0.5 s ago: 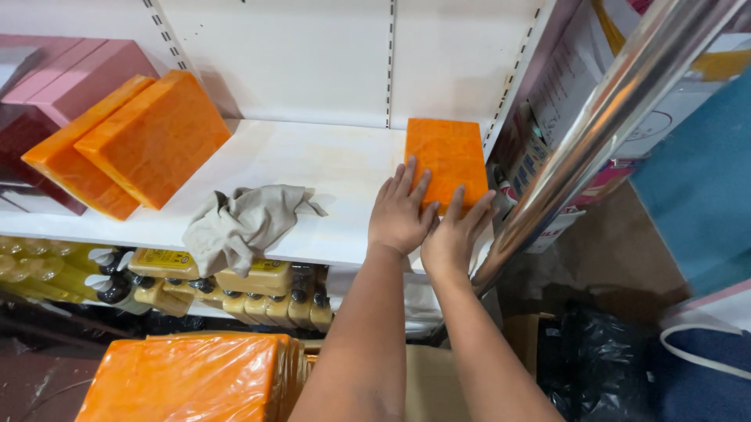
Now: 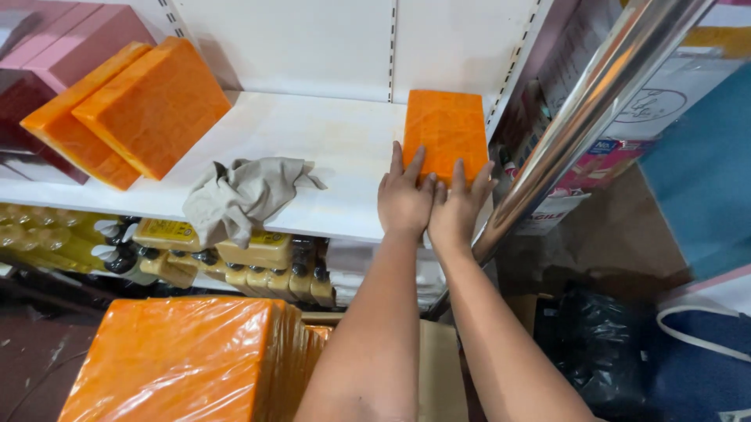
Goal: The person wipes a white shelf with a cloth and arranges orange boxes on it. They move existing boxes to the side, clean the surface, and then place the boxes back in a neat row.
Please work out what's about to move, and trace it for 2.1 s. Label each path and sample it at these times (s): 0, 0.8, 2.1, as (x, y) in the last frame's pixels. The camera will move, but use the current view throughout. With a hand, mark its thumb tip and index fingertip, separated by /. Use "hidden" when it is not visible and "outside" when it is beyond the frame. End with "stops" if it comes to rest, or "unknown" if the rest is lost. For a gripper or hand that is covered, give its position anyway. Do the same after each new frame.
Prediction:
left hand: (432, 176)/(421, 149) (412, 185)/(411, 159) (424, 233)/(402, 197)
right hand: (438, 185)/(458, 162) (440, 181)/(462, 167) (431, 247)/(438, 214)

